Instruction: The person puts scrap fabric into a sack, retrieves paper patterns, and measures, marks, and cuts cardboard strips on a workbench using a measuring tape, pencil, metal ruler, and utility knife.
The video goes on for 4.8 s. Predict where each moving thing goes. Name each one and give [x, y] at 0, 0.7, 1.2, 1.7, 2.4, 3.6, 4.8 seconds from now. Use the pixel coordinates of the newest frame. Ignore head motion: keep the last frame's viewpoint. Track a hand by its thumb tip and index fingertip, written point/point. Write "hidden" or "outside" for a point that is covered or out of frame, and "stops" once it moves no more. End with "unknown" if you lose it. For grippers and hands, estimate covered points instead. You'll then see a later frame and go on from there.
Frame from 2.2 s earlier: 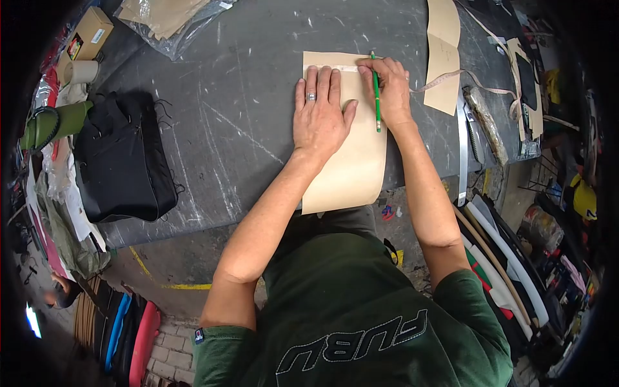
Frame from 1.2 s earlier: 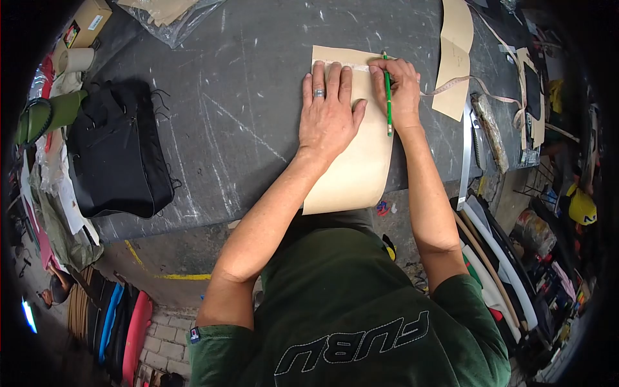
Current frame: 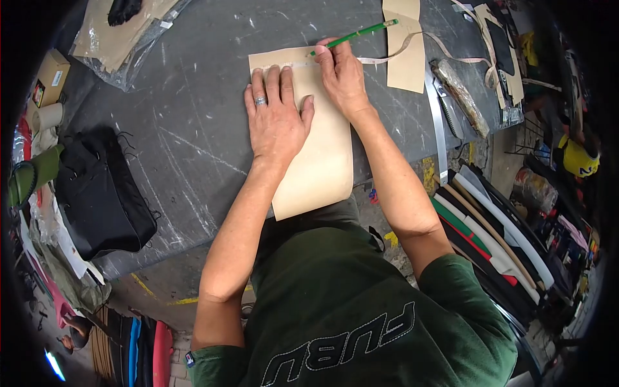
green pencil: [353, 37] [349, 39] [348, 40] [352, 62] [531, 61] [472, 74] [472, 74]
pale pink measuring tape: [421, 33] hidden hidden [420, 31] [564, 133] [477, 58] hidden
large tan cardboard sheet: [311, 140] [311, 140] [311, 140] [311, 140] [311, 140] [296, 158] [207, 218]

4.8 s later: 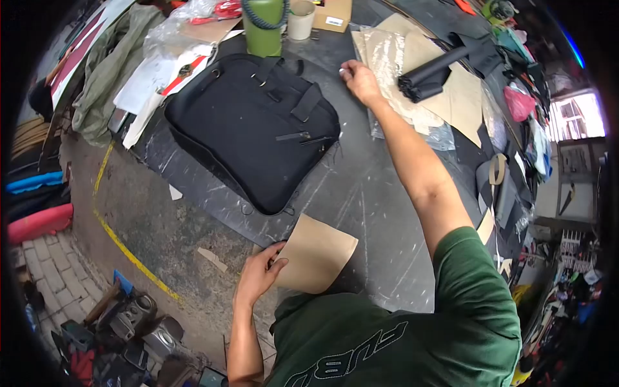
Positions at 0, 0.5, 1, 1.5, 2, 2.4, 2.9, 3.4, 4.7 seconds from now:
large tan cardboard sheet: [315, 254] [372, 274] [406, 262] [410, 230] [413, 237] [419, 242] [412, 246] stops
long metal ruler: hidden hidden [438, 305] [425, 319] [433, 291] [415, 255] [418, 261] [420, 254] [421, 253]
small creased tan paper pattern: [486, 224] [486, 224] [486, 224] [486, 224] [488, 265] [476, 253] stops
left hand: [285, 261]/[282, 242] [374, 274]/[381, 254] [413, 237]/[407, 233] [411, 190]/[403, 184] [417, 208]/[407, 194] [421, 217]/[410, 199] [424, 234]/[429, 198] [427, 226]/[431, 188] [425, 231]/[433, 189]
right hand: [340, 71]/[343, 63] [457, 212]/[453, 209] [426, 332]/[433, 330] [408, 355]/[418, 353] [415, 331]/[415, 329] [411, 326]/[420, 320] [414, 325]/[423, 317] [417, 314]/[427, 307] [417, 314]/[427, 307]

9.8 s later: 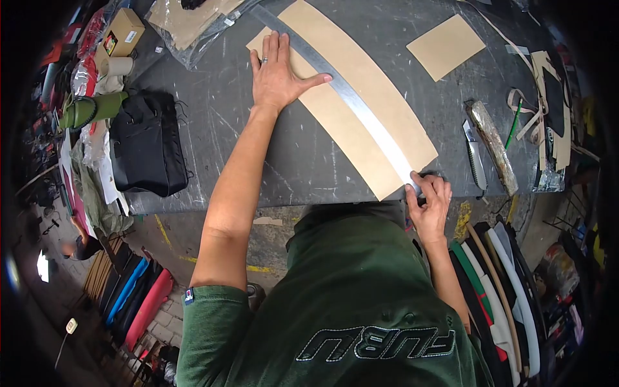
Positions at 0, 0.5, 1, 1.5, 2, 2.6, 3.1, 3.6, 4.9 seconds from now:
long metal ruler: [349, 98] [349, 97] [349, 98] [349, 98] [352, 100] [362, 112] stops
silver utility knife: [475, 155] [475, 155] [475, 155] [475, 155] [475, 155] [475, 155] [472, 141] [297, 28] [346, 81]
right hand: [411, 188]/[415, 175] [411, 188]/[414, 174] [410, 188]/[414, 174] [411, 188]/[415, 175] [412, 189]/[416, 177] [419, 185]/[423, 172] [461, 149]/[474, 138] [301, 38]/[295, 20] [353, 101]/[345, 76]

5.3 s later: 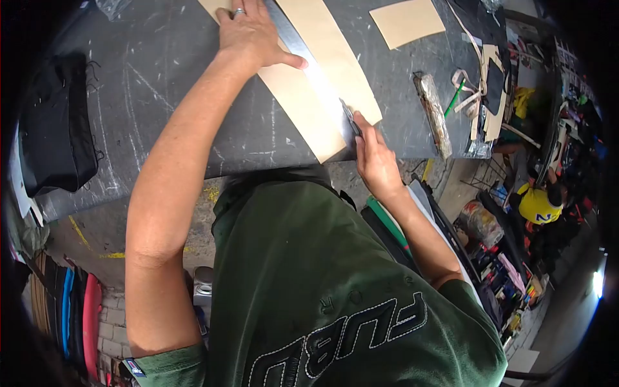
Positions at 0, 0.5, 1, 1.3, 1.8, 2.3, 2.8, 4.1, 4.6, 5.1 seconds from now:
tan cardboard offcut strip: hidden hidden hidden [336, 55] [356, 66] [394, 156] [364, 157] [290, 185] [229, 238] [263, 241]
silver utility knife: [351, 120] [402, 152] [414, 103] stops
left hand: [294, 66]/outside [293, 66]/outside [319, 42]/outside [310, 44]/[347, 6] [332, 43]/[319, 23] [356, 185]/[349, 174] [337, 186]/[332, 178] [244, 221]/[245, 210] [218, 246]/[214, 225] [251, 257]/[236, 242]
right hand: [360, 141]/[360, 117] [399, 162]/[407, 141] [439, 299]/[434, 265] outside outside [446, 346]/[441, 349] [466, 382]/outside outside [218, 262]/[205, 234] [268, 251]/[261, 224]

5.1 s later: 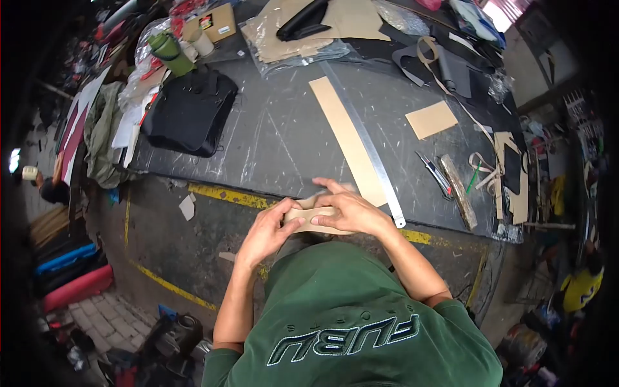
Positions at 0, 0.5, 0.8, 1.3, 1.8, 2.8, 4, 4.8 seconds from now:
tan cardboard offcut strip: [315, 216] [258, 257] [205, 296] [144, 300] [112, 264] hidden hidden hidden
long metal ruler: [366, 142] [366, 142] [366, 142] [366, 142] [366, 142] [366, 142] [366, 142] [417, 181]
left hand: [303, 222]/[297, 211] [229, 260]/[230, 247] [189, 277]/[187, 264] [131, 306]/[135, 280] [109, 256]/[113, 255] [83, 121]/[76, 117] [279, 212]/[288, 201] [357, 172]/[367, 144]
right hand: [317, 221]/[318, 207] [282, 255]/[289, 244] [207, 300]/[214, 292] [149, 295]/[152, 290] [110, 237]/[111, 234] [143, 223]/[152, 221] [311, 246]/[320, 241] [441, 239]/[449, 235]

